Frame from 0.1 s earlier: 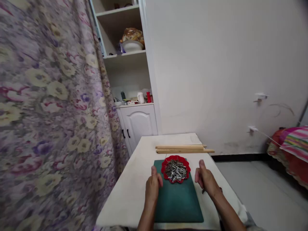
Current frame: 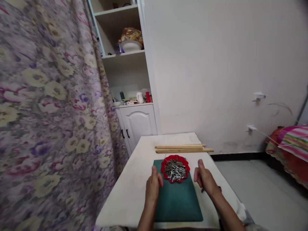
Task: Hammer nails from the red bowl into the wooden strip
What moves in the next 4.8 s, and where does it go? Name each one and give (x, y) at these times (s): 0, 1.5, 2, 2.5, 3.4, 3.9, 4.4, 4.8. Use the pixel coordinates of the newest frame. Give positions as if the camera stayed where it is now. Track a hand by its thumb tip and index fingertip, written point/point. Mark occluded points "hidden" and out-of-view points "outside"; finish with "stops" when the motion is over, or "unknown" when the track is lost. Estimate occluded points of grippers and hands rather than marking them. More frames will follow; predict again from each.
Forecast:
wooden strip with holes: (179, 148) (179, 148) (179, 146) (180, 149) (171, 198) (166, 200) (160, 200) (160, 198)
claw hammer: hidden (221, 205) (221, 205) (221, 205) (221, 205) (225, 215) (227, 212) (227, 212)
left hand: (154, 167)/(161, 187) (172, 183)/(167, 193) unknown
right hand: (201, 161)/(196, 182) (189, 175)/(192, 192) (186, 149)/(183, 145) (187, 152)/(183, 149) (221, 196)/(220, 191) (219, 202)/(218, 197) (219, 188)/(214, 183) (219, 190)/(213, 182)

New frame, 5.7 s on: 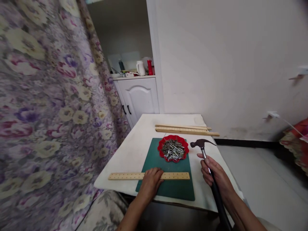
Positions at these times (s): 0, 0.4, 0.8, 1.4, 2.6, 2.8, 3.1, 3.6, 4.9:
claw hammer: (211, 175) (210, 174) (205, 173) (202, 174) (207, 180) (207, 181) (206, 184) (206, 190) (209, 188)
left hand: (164, 178)/(165, 173) (167, 178)/(167, 170) (171, 151)/(173, 150) (173, 148)/(175, 147) (187, 166)/(186, 167) (187, 167)/(187, 168) (188, 168)/(188, 168) (188, 170)/(189, 171) (187, 174)/(187, 169)
right hand: (206, 159)/(200, 155) (205, 158)/(199, 154) (202, 154)/(198, 152) (201, 154)/(195, 152) (207, 164)/(200, 160) (206, 165)/(200, 161) (205, 168)/(199, 165) (205, 176)/(199, 174) (205, 175)/(199, 173)

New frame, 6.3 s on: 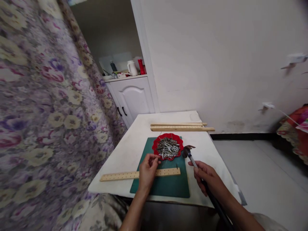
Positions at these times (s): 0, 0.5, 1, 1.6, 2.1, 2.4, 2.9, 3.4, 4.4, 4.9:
claw hammer: (202, 178) (203, 179) (202, 180) (201, 182) (198, 188) (198, 187) (198, 187) (201, 182) (199, 175) (200, 176)
metal nail: (159, 158) (176, 169) (177, 169) (179, 169) (179, 170) (179, 171) (178, 171) (181, 168) stops
left hand: (158, 158)/(158, 158) (175, 168)/(175, 169) (176, 168)/(177, 169) (178, 169)/(179, 170) (178, 170)/(180, 173) (178, 170)/(180, 173) (178, 171)/(179, 174) (176, 174)/(176, 171) (158, 150)/(160, 149) (158, 149)/(160, 149)
right hand: (194, 166)/(189, 164) (195, 167)/(190, 164) (194, 168)/(189, 165) (192, 171)/(188, 169) (190, 179)/(185, 177) (190, 179)/(186, 178) (189, 181)/(184, 179) (194, 171)/(189, 169) (193, 166)/(189, 165) (193, 167)/(188, 165)

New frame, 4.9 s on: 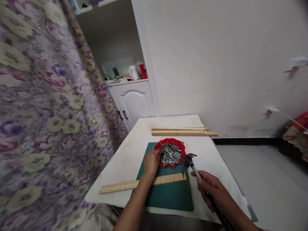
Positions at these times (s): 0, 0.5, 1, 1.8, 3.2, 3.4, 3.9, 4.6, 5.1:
claw hammer: (205, 187) (204, 188) (203, 188) (202, 189) (205, 188) (201, 190) (195, 194) (194, 188) (196, 184)
metal nail: hidden hidden hidden (162, 154) (179, 174) stops
left hand: (159, 155)/(161, 155) (161, 155)/(164, 155) (159, 153)/(160, 154) (160, 156)/(161, 156) (178, 172)/(179, 174) (178, 173)/(179, 174) (177, 173)/(179, 177) (175, 173)/(177, 174) (157, 149)/(158, 148)
right hand: (196, 177)/(191, 175) (196, 177)/(191, 175) (195, 176)/(190, 174) (194, 178)/(189, 175) (196, 177)/(193, 173) (194, 178)/(189, 176) (186, 182)/(183, 182) (188, 179)/(185, 179) (189, 175)/(186, 174)

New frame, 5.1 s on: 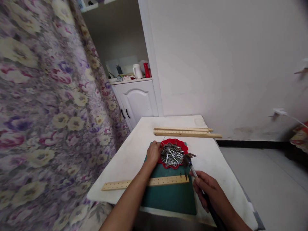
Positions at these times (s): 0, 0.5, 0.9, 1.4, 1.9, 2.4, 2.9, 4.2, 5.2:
claw hammer: (201, 187) (201, 186) (202, 189) (202, 191) (203, 193) (207, 189) (205, 191) (203, 201) (207, 191)
metal nail: hidden hidden (166, 169) (185, 185) (188, 185) (181, 181) (182, 179) (183, 179) (186, 176)
left hand: (159, 148)/(161, 148) (157, 150)/(158, 152) (166, 168)/(167, 168) (181, 187)/(183, 190) (185, 184)/(185, 182) (180, 180)/(182, 183) (180, 179)/(183, 180) (181, 179)/(182, 182) (174, 181)/(175, 176)
right hand: (195, 177)/(191, 175) (195, 175)/(191, 174) (193, 177)/(190, 171) (190, 180)/(191, 170) (191, 181)/(191, 172) (197, 174)/(197, 169) (196, 176)/(194, 170) (195, 191)/(190, 189) (200, 179)/(196, 177)

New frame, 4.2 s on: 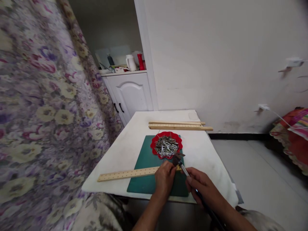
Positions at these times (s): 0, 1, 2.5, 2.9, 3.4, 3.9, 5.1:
claw hammer: (193, 185) (197, 176) (194, 173) (193, 173) (194, 172) (195, 173) (190, 179)
metal nail: hidden hidden (181, 169) (180, 167) (172, 163) stops
left hand: (174, 168)/(175, 171) (168, 171)/(169, 166) (177, 171)/(180, 174) (173, 165)/(174, 165) (171, 162)/(172, 164) (172, 162)/(173, 164) (173, 163)/(173, 166)
right hand: (186, 177)/(182, 176) (191, 166)/(187, 165) (184, 162)/(185, 158) (183, 163)/(183, 159) (187, 161)/(186, 158) (187, 162)/(186, 160) (183, 169)/(180, 170)

